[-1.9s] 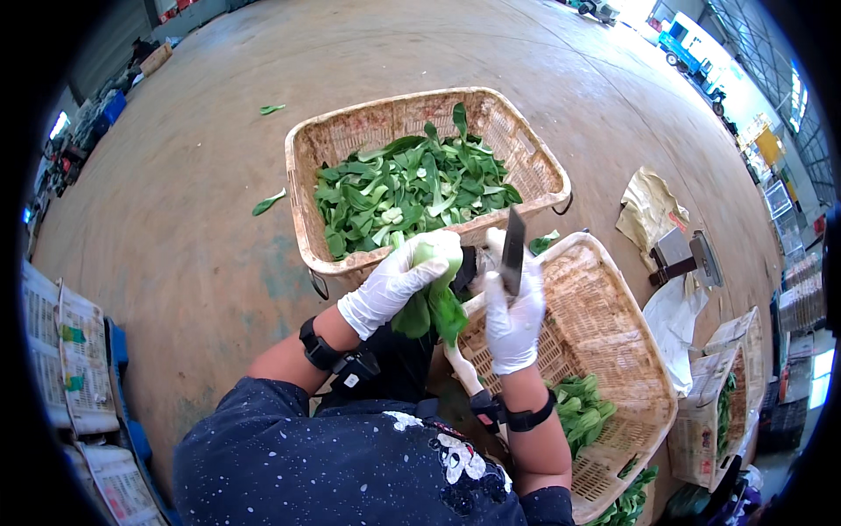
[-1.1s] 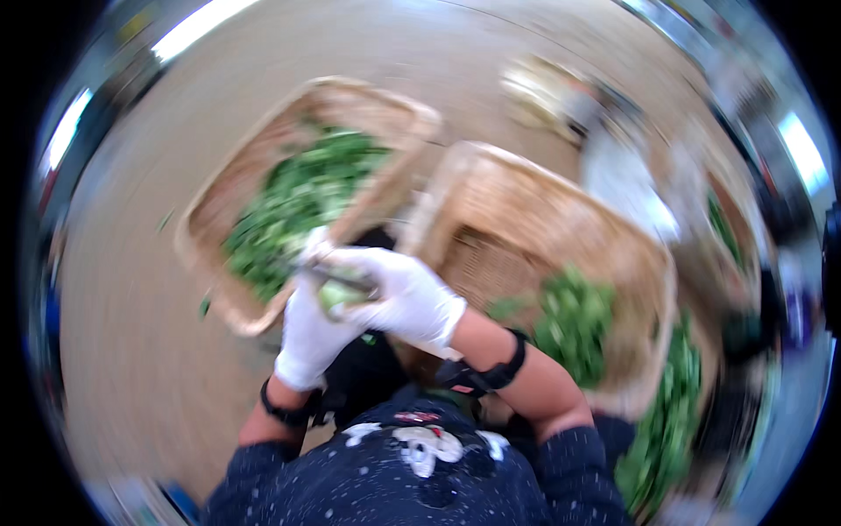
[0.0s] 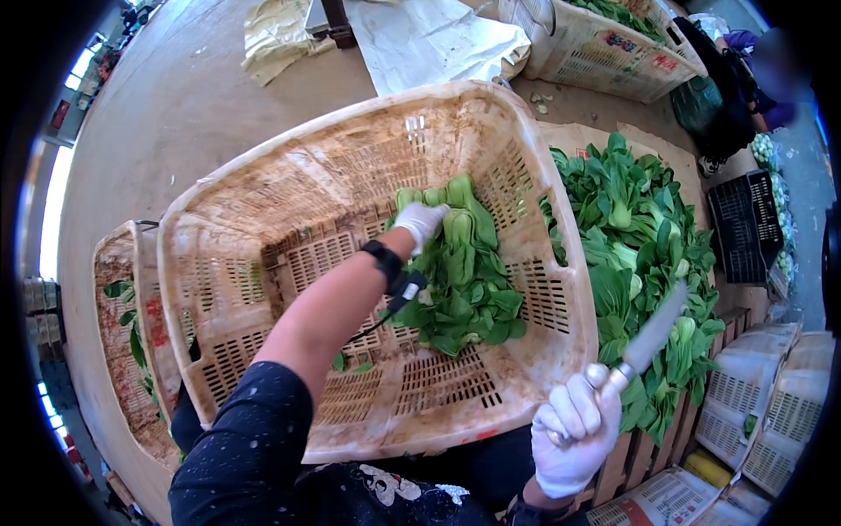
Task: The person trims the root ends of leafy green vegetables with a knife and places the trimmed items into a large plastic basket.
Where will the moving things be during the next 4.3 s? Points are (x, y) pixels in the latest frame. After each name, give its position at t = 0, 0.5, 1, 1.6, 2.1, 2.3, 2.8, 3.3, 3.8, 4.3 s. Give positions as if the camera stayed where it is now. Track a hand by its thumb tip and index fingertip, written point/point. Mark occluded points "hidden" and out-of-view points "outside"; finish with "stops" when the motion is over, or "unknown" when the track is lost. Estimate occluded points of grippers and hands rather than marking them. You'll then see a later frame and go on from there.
knife with wooden handle: (636, 358) (637, 356) (198, 432) (150, 473) (151, 457) (148, 462) (139, 474) (131, 441) (128, 428) (170, 492)
large bok choy head: (447, 250) (431, 228) (165, 415) (152, 456) (150, 449) (153, 464) (177, 481) (179, 464) (179, 459) (188, 464)
left hand: (451, 207)/(439, 220) (452, 241)/(417, 205) (179, 438)/(138, 407) (153, 466)/(132, 462) (149, 458)/(132, 457) (141, 469)/(133, 471) (169, 502)/(144, 458) (150, 467)/(147, 451) (172, 475)/(159, 446) (185, 475)/(166, 451)
right hand: (620, 383)/(599, 371) (575, 387)/(572, 348) (235, 452)/(201, 436) (150, 462)/(144, 459) (139, 433)/(135, 429) (126, 366)/(133, 352) (143, 469)/(136, 463) (163, 480)/(139, 442) (157, 460)/(140, 437) (161, 466)/(142, 473)

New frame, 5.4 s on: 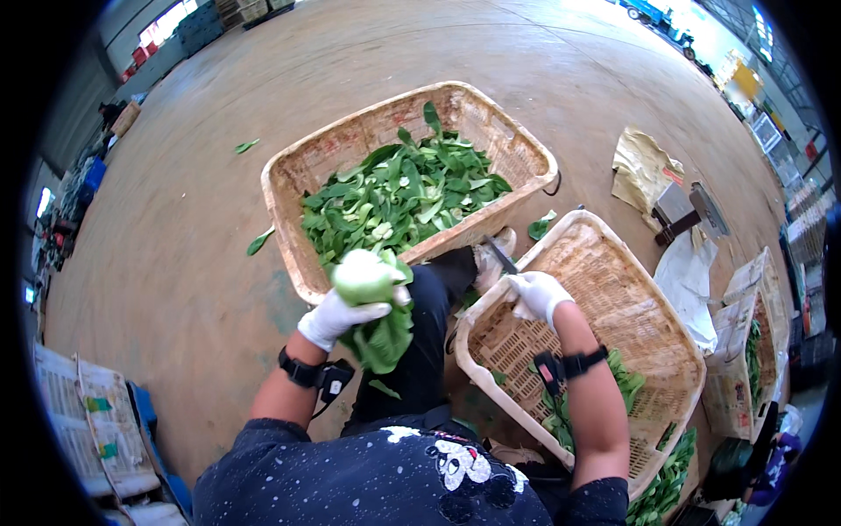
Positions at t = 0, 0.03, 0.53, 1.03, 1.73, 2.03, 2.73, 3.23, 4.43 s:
knife with wooden handle: (507, 264) (512, 260) (410, 319) (430, 275) outside (691, 508) (684, 485) (687, 471) (393, 265)
large bok choy head: (372, 302) (380, 301) (405, 300) (389, 284) (650, 523) hidden hidden hidden hidden
bok choy head: hidden hidden hidden hidden (660, 429) (660, 429) (585, 390) (610, 381) (397, 290)
left hand: (392, 315)/(401, 276) (400, 316)/(406, 275) (430, 326)/(430, 288) (415, 307)/(398, 273) outside/(517, 508) outside (594, 382)/(583, 382) (604, 392)/(614, 368) (418, 277)/(402, 240)
right hand: (507, 280)/(506, 295) (507, 279)/(508, 286) (462, 309)/(442, 284) (418, 295)/(436, 240) outside (685, 504)/(693, 486) (675, 488)/(676, 472) (673, 471)/(671, 457) (444, 242)/(434, 232)

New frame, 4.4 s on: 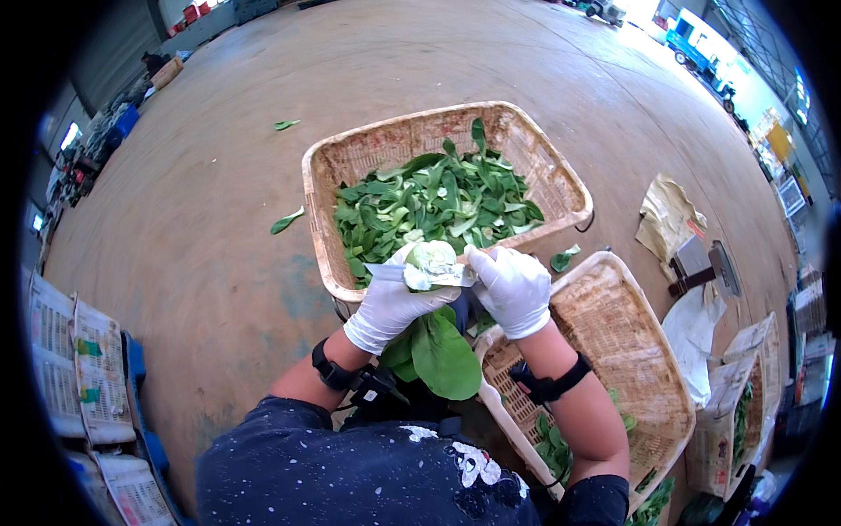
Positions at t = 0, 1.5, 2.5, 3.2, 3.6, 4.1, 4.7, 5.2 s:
knife with wooden handle: (431, 276) (538, 287) (597, 322) (599, 213) (553, 384) outside outside (663, 503)
bok choy head: (434, 302) (490, 347) (529, 346) (440, 354) (522, 423) hidden hidden hidden
bok choy head: hidden hidden hidden hidden (570, 448) (570, 448) (554, 448) (601, 448)
left hand: (457, 293)/(447, 255) (473, 280)/(463, 219) (470, 260)/(465, 212) (449, 353)/(466, 337) (524, 426)/(540, 405) (599, 440)/(595, 435) (562, 452)/(568, 438) (599, 442)/(613, 432)
right hand: (483, 263)/(476, 252) (500, 329)/(517, 296) (543, 347)/(566, 316) (568, 236)/(564, 234) (543, 419)/(559, 384) outside outside/(652, 512) (648, 495)/(653, 484)

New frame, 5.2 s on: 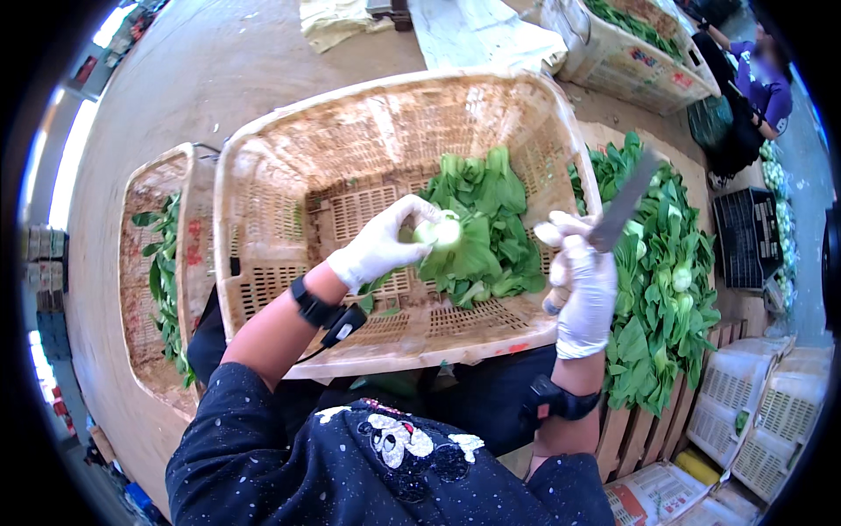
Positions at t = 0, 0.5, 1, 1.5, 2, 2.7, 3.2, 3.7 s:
knife with wooden handle: (612, 221) (326, 257) (193, 349) (146, 316) (630, 315) (574, 222) (545, 208) (261, 327)
bok choy head: (457, 243) (311, 337) (236, 387) (215, 399) (529, 331) hidden hidden hidden
small bok choy head: hidden hidden hidden hidden (406, 339) (461, 277) (400, 255) (256, 344)
left hand: (428, 254)/(432, 224) (165, 326)/(144, 303) (236, 405)/(214, 365) (179, 408)/(189, 358) (321, 329)/(345, 259) (460, 255)/(459, 249) (397, 268)/(405, 221) (274, 331)/(261, 315)
right hand: (564, 242)/(560, 213) (308, 328)/(303, 267) (219, 386)/(216, 364) (151, 344)/(154, 322) (550, 347)/(588, 289) (559, 235)/(561, 204) (512, 254)/(521, 207) (289, 289)/(279, 281)

